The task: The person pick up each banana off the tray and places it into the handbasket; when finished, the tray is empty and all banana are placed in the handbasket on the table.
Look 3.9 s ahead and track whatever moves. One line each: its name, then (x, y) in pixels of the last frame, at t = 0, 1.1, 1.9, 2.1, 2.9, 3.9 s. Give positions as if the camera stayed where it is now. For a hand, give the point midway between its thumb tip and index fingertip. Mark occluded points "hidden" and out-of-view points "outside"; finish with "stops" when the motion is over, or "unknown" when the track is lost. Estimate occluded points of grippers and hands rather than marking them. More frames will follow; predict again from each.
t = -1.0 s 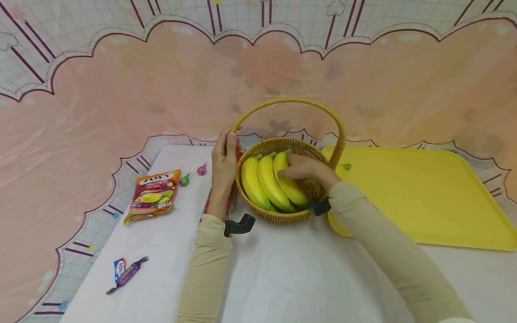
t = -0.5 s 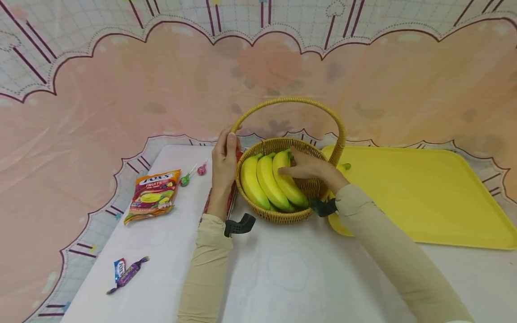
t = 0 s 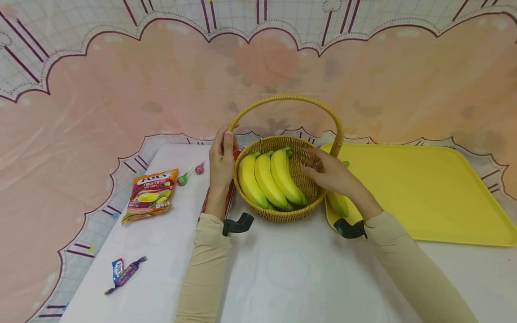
right hand: (298, 159) (332, 172) (335, 181) (338, 184) (333, 191) unknown

